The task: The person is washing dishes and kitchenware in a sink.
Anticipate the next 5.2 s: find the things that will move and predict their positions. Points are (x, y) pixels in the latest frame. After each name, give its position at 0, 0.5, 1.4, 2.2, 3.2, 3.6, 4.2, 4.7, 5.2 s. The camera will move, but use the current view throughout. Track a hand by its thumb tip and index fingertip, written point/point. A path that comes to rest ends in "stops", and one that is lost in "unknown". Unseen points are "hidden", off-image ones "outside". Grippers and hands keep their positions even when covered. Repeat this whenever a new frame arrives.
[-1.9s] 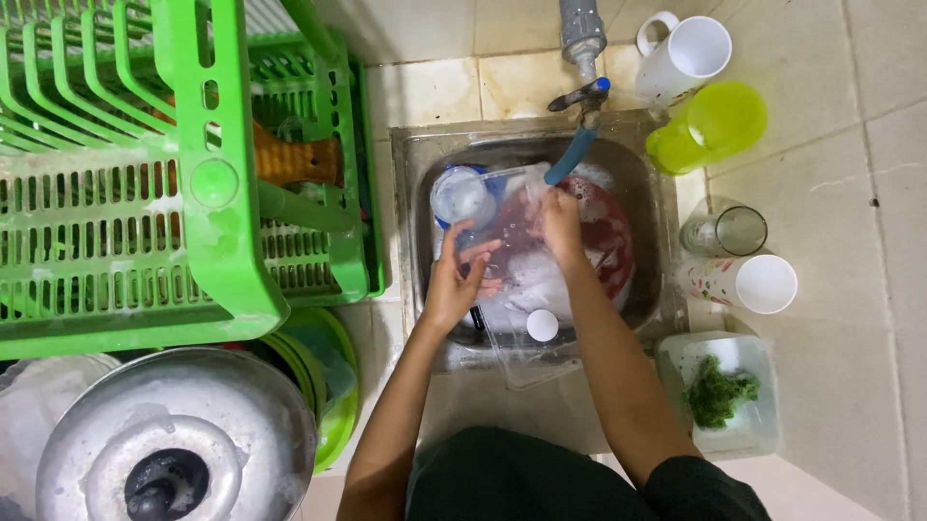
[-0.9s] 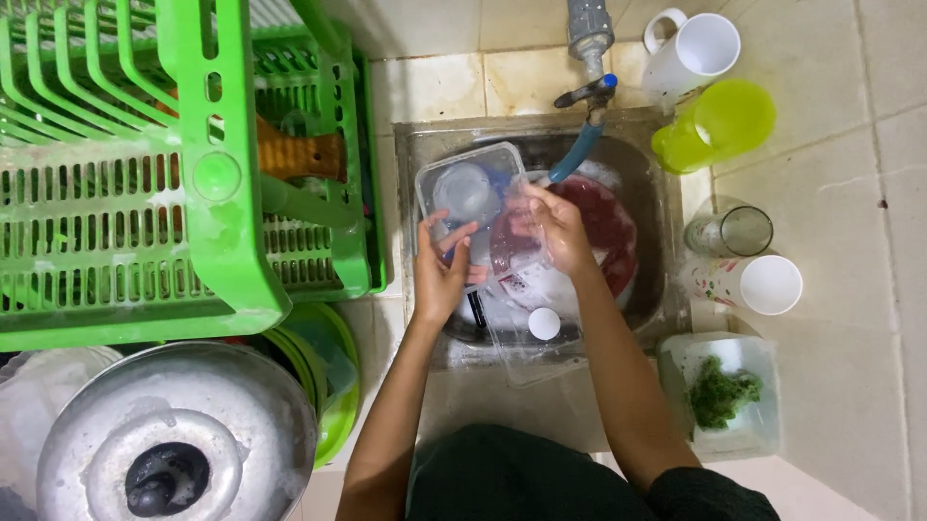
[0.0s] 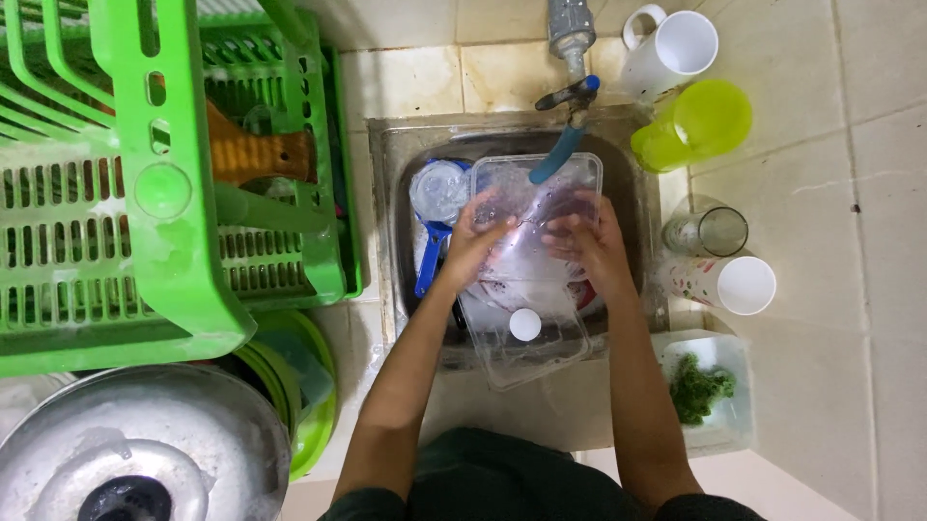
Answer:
plain clear plastic lid: (535, 216) (480, 215) (520, 208) (513, 249) (556, 214) (539, 222) (526, 223) (521, 198) (537, 209)
left hand: (500, 215)/(492, 196) (456, 217)/(450, 210) (473, 213)/(472, 217) (492, 286)/(495, 227) (504, 182)/(493, 198) (494, 223)/(507, 191) (495, 272)/(479, 205) (483, 249)/(474, 183) (494, 201)/(501, 211)
right hand: (572, 216)/(573, 196) (529, 191)/(526, 196) (557, 203)/(546, 190) (533, 167)/(530, 179) (582, 229)/(595, 192) (569, 220)/(585, 182) (515, 166)/(533, 151) (495, 212)/(520, 170) (573, 221)/(600, 192)

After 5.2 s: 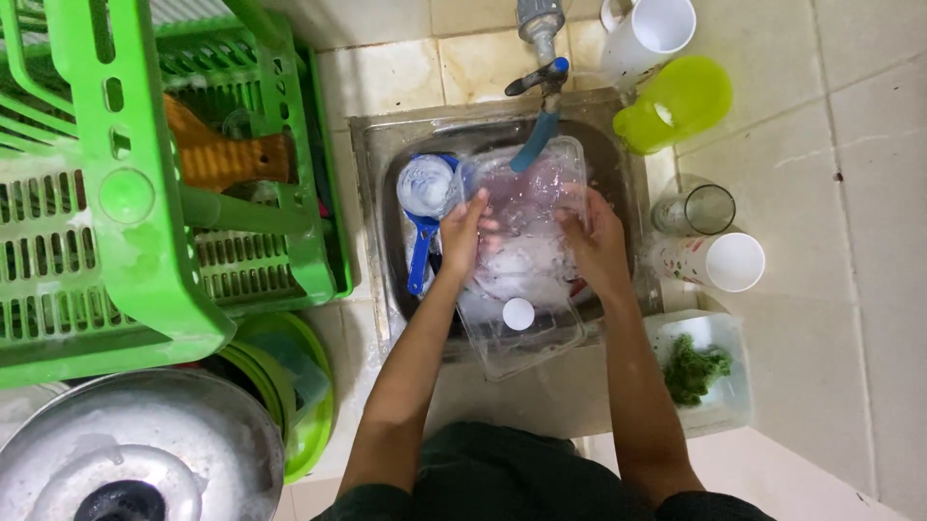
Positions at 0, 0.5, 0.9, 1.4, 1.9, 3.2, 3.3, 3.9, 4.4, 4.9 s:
plain clear plastic lid: (521, 203) (490, 229) (474, 229) (525, 209) (543, 213) (447, 226) (447, 231) (430, 244) (495, 220) hidden
left hand: (480, 197)/(489, 207) (468, 252)/(452, 195) (447, 279)/(486, 237) (485, 191)/(453, 185) (488, 205)/(494, 217) (426, 285)/(414, 213) (422, 289)/(410, 217) (421, 313)/(408, 240) (497, 303)/(448, 220) unknown
right hand: (556, 212)/(583, 182) (516, 190)/(528, 174) (546, 176)/(500, 196) (573, 222)/(574, 193) (593, 201)/(609, 172) (486, 161)/(473, 158) (481, 156)/(478, 164) (508, 266)/(534, 221) (546, 303)/(544, 248) unknown

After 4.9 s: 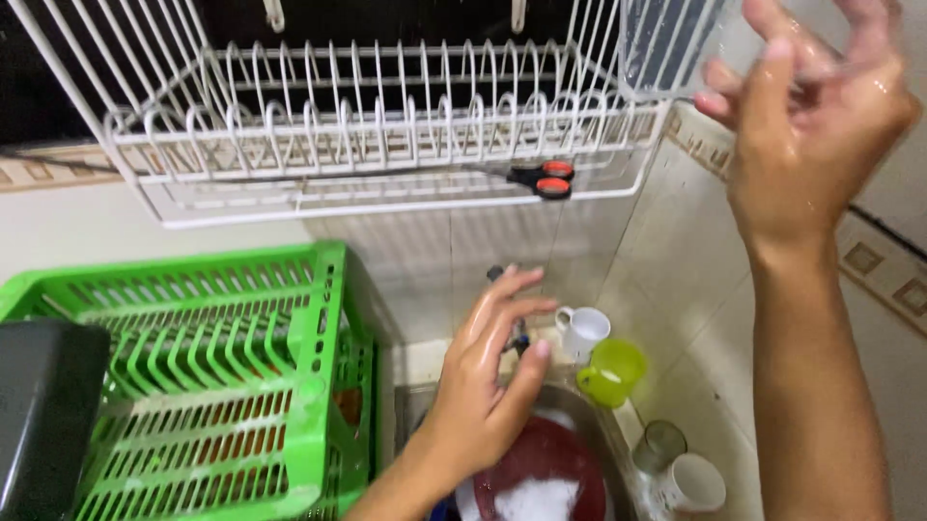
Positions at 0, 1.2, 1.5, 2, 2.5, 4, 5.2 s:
plain clear plastic lid: (789, 51) (619, 67) (626, 88) hidden hidden hidden hidden
clear plastic lid with round sticker: (536, 507) (536, 507) (536, 507) (528, 518) outside (492, 442) (527, 439)
left hand: (542, 343)/(548, 303) (633, 131)/(627, 51) (606, 177)/(594, 87) (494, 487)/(479, 465) (455, 518)/outside (478, 466)/(465, 421) (484, 423)/(484, 429)

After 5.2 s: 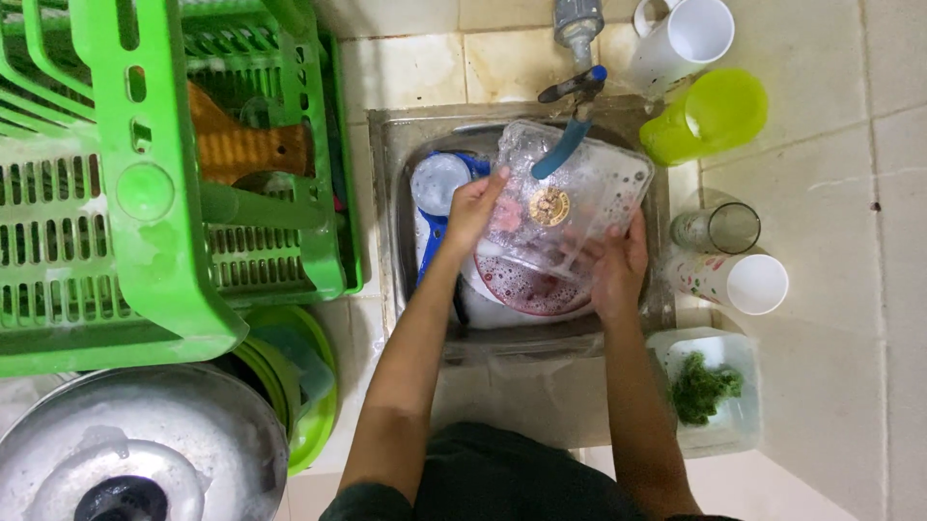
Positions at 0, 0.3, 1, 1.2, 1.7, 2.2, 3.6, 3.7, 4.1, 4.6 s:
clear plastic lid with round sticker: (555, 204) (553, 199) (512, 222) (514, 219) (544, 217) (504, 227) (519, 240) (525, 232) (553, 233) (562, 245)
left hand: (498, 176)/(495, 179) (492, 206)/(500, 221) (480, 271)/(481, 206) (482, 272)/(488, 204) (498, 264)/(505, 219) (471, 257)/(481, 206) (506, 289)/(538, 246) (561, 293)/(554, 226) (509, 184)/(496, 162) (506, 175)/(518, 173)
right hand: (610, 224)/(620, 194) (606, 213)/(620, 183) (497, 176)/(522, 136) (491, 204)/(512, 162) (501, 216)/(517, 174) (527, 238)/(539, 187) (565, 231)/(558, 200) (570, 234)/(570, 202) (594, 231)/(610, 197) (606, 242)/(623, 202)

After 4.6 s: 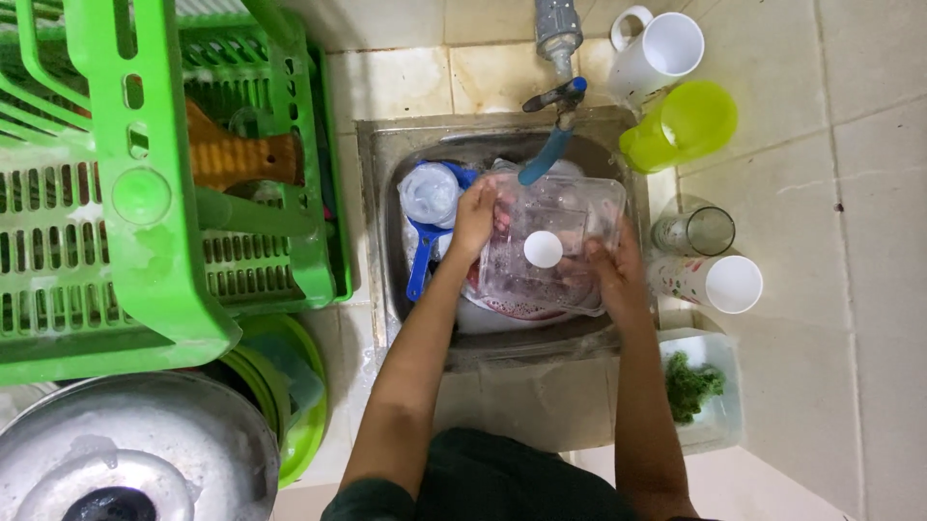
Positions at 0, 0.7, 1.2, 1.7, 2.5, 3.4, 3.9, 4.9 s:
clear plastic lid with round sticker: (547, 246) (549, 238) (537, 222) (477, 226) (476, 234) (523, 229) (511, 247) (526, 215)
left hand: (493, 180)/(505, 178) (491, 172)/(503, 200) (475, 214)/(471, 217) (452, 259)/(440, 217) (450, 266)/(438, 231) (468, 222)/(473, 201) (464, 239)/(471, 221) (489, 238)/(494, 223)
right hand: (590, 242)/(606, 204) (599, 233)/(624, 201) (583, 217)/(591, 192) (527, 179)/(513, 191) (529, 197)/(522, 224) (506, 203)/(556, 168) (519, 168)/(527, 175) (569, 208)/(607, 173)

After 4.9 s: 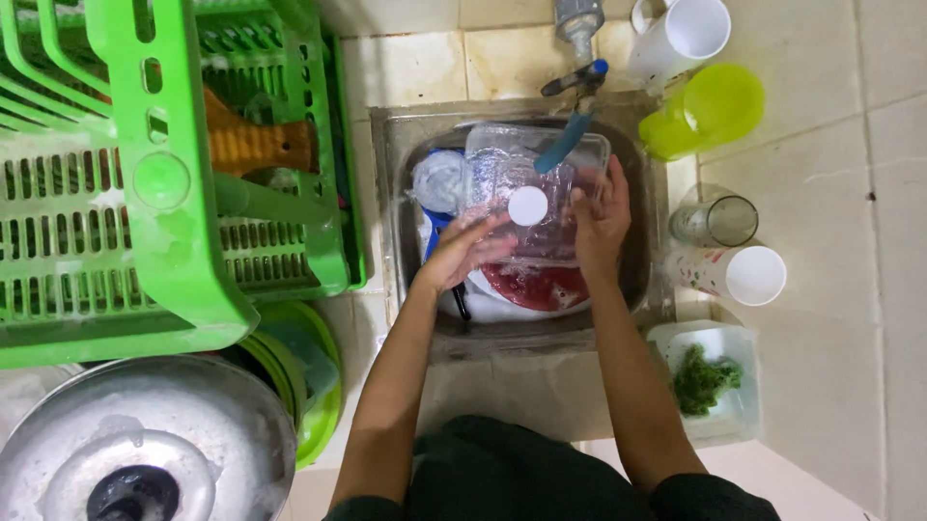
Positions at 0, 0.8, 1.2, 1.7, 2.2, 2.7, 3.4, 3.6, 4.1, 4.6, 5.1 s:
clear plastic lid with round sticker: (532, 201) (477, 204) (478, 235) (533, 218) (550, 218) (546, 225) (523, 216) (510, 218) (472, 225) (481, 237) (544, 231)
left hand: (494, 224)/(500, 209) (455, 232)/(453, 206) (455, 270)/(462, 238) (530, 239)/(501, 193) (509, 179)/(502, 193) (494, 215)/(500, 222) (471, 225)/(479, 224) (466, 226)/(483, 215) (448, 243)/(456, 220) (458, 274)/(464, 244) (540, 245)/(504, 195)
right hand: (575, 193)/(614, 157) (515, 169)/(516, 171) (527, 158)/(508, 182) (576, 228)/(589, 199) (605, 221)/(621, 191) (602, 213)/(616, 181) (574, 201)/(569, 185) (552, 199)/(563, 170) (521, 154)/(505, 181) (526, 179)/(498, 199) (581, 247)/(590, 208)

